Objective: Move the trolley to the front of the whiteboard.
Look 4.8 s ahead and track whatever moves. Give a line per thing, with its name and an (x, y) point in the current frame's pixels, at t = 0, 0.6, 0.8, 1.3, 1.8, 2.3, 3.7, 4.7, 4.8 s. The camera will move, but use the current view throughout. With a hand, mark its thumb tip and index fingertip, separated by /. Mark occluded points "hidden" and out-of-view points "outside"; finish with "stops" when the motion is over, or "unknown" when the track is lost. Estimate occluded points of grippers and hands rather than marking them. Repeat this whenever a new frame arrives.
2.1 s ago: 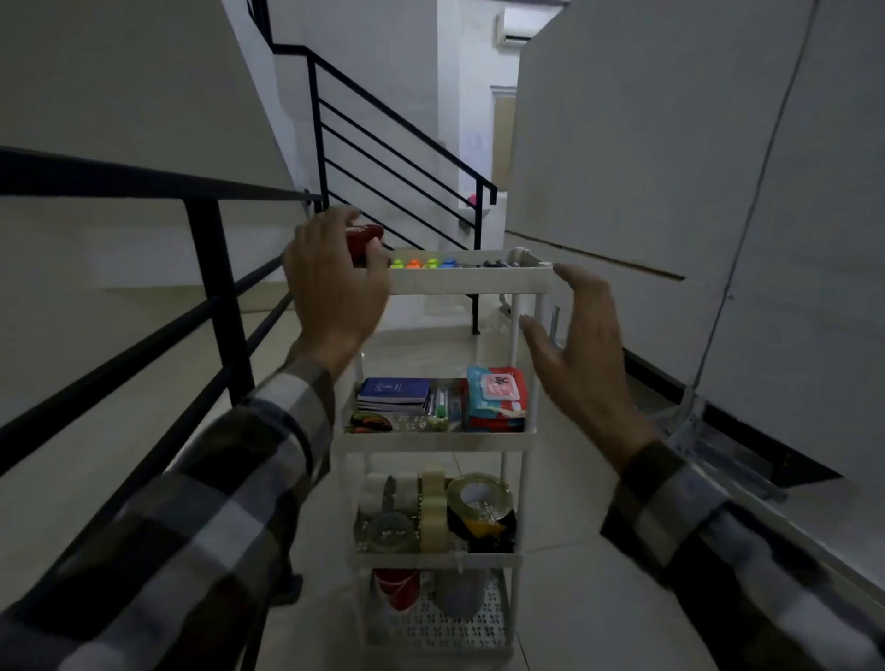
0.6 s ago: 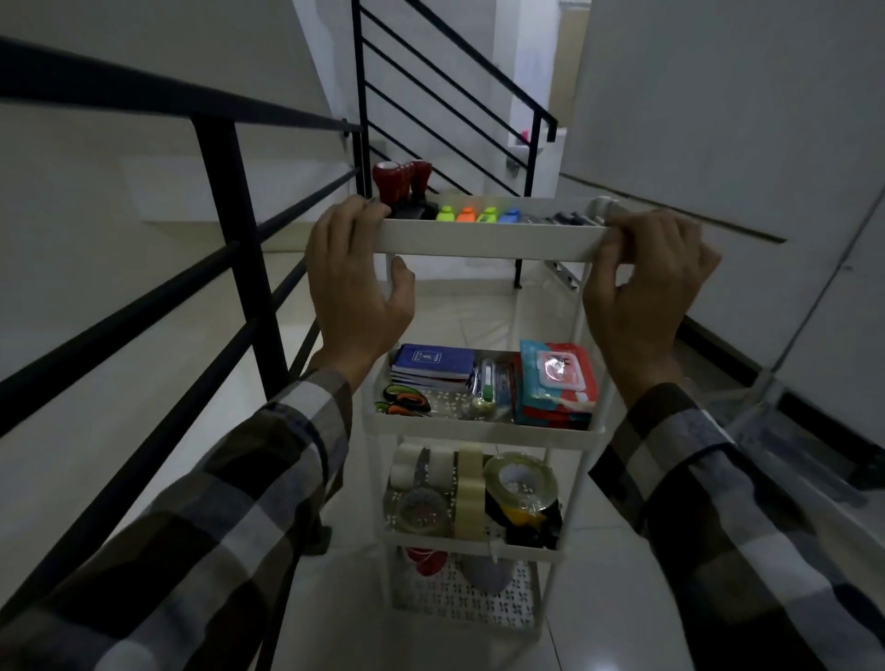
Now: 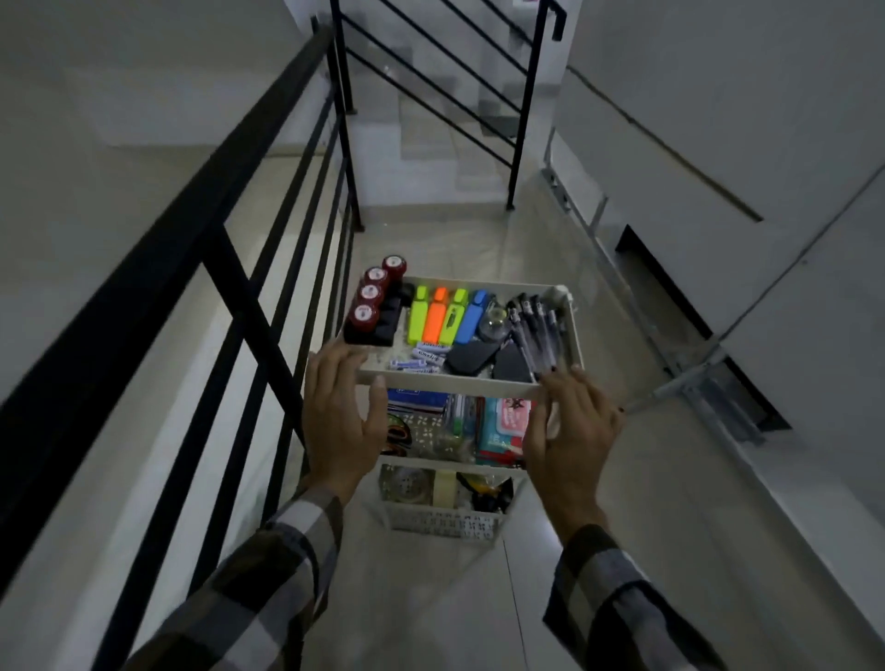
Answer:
white four-tier trolley: (454, 408) (454, 408) (454, 408) (454, 408) (459, 416) (459, 416) (662, 462) (727, 482) (744, 489)
left hand: (375, 376)/(366, 358) (386, 352)/(373, 347) (381, 313)/(372, 335) (402, 309)/(345, 287) (404, 301)/(350, 264) (416, 303)/(375, 283) (699, 340)/(640, 296) (800, 351)/(745, 298) (826, 356)/(773, 300)
right hand: (538, 404)/(543, 382) (525, 399)/(549, 359) (521, 388)/(545, 357) (540, 341)/(574, 319) (562, 310)/(571, 279) (566, 320)/(585, 281) outside outside outside

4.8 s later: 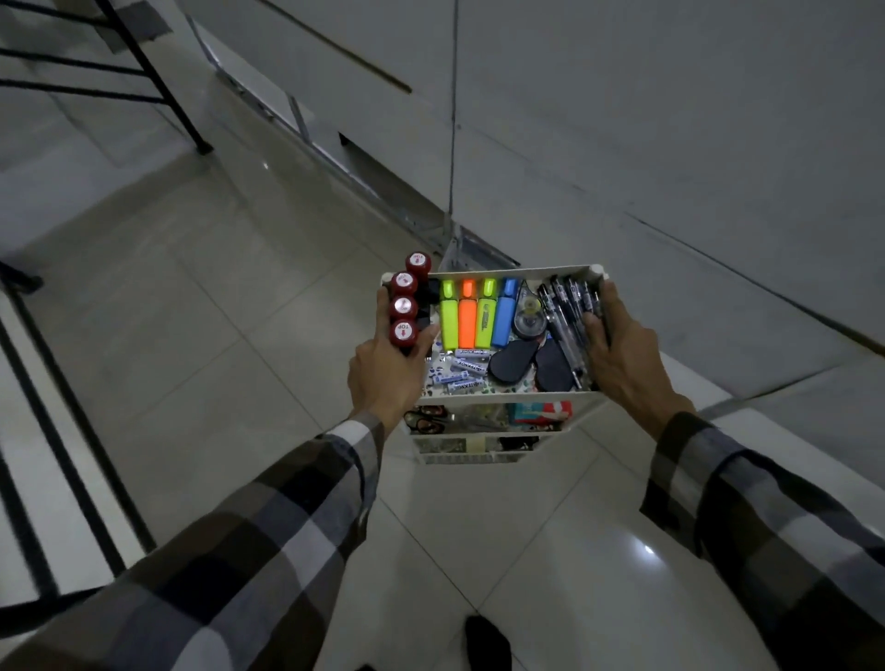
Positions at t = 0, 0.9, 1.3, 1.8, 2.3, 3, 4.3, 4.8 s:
white four-tier trolley: (491, 371) (576, 344) (578, 340) (569, 331) (566, 323) (581, 316) (613, 302) (639, 296)
left hand: (429, 320)/(373, 283) (563, 258)/(537, 209) (579, 243)/(556, 199) (558, 238)/(522, 248) (557, 236)/(526, 251) (565, 222)/(524, 248) (610, 214)/(572, 242) (662, 185)/(595, 194)
right hand: (590, 312)/(606, 274) (696, 347)/(753, 326) (687, 350)/(753, 337) (687, 334)/(733, 344) (679, 320)/(650, 346) (677, 291)/(669, 341) (771, 274)/(760, 292) (782, 280)/(816, 266)

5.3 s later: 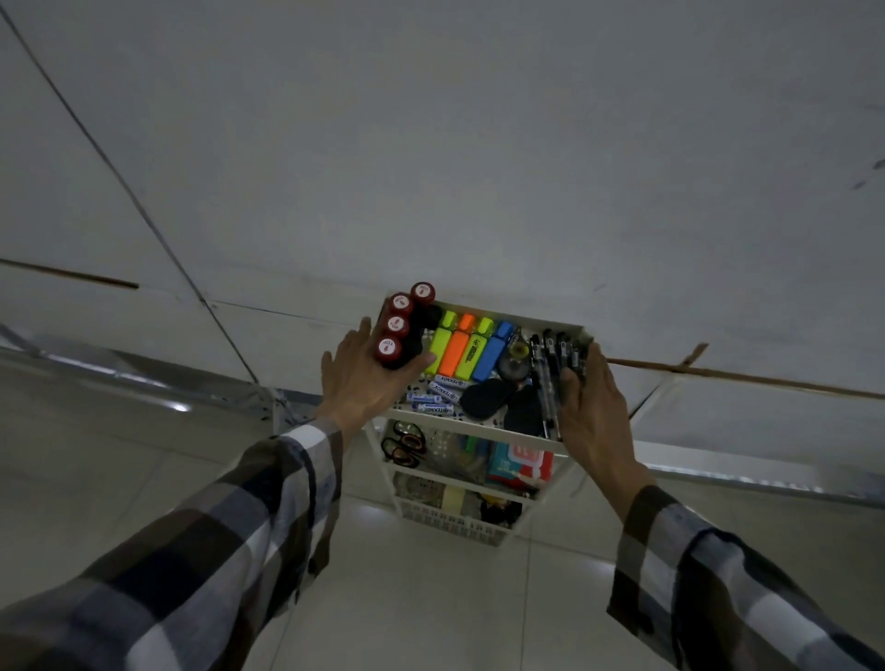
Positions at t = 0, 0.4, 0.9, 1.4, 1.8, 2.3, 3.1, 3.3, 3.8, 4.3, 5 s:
white four-tier trolley: (473, 422) (476, 412) (476, 410) (474, 409) (467, 414) (471, 422) (465, 465) (459, 483) (466, 475) (470, 451) (473, 427)
left hand: (435, 352)/(384, 317) (443, 345)/(384, 305) (447, 353)/(387, 295) (448, 344)/(390, 293) (436, 352)/(384, 298) (434, 343)/(370, 301) (378, 432)/(382, 425) (377, 433)/(382, 426) (387, 471)/(382, 450) (396, 490)/(395, 477) (417, 503)/(395, 475)
right hand: (568, 363)/(587, 340) (564, 348)/(574, 328) (566, 362)/(595, 329) (562, 359)/(597, 332) (557, 359)/(592, 331) (560, 360)/(590, 336) (568, 456)/(568, 452) (570, 457)/(572, 446) (534, 490)/(548, 477) (510, 516)/(536, 499) (501, 522)/(515, 519)

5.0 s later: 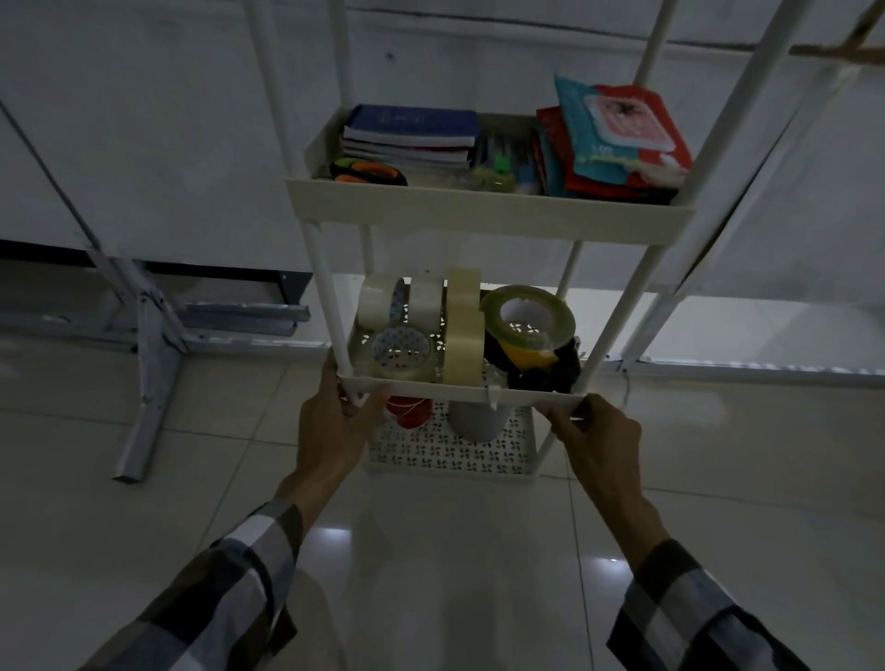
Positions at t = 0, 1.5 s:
white four-tier trolley: (481, 228) (485, 198)
left hand: (386, 385)/(341, 345) (397, 354)/(365, 328)
right hand: (545, 403)/(563, 409) (538, 364)/(568, 385)

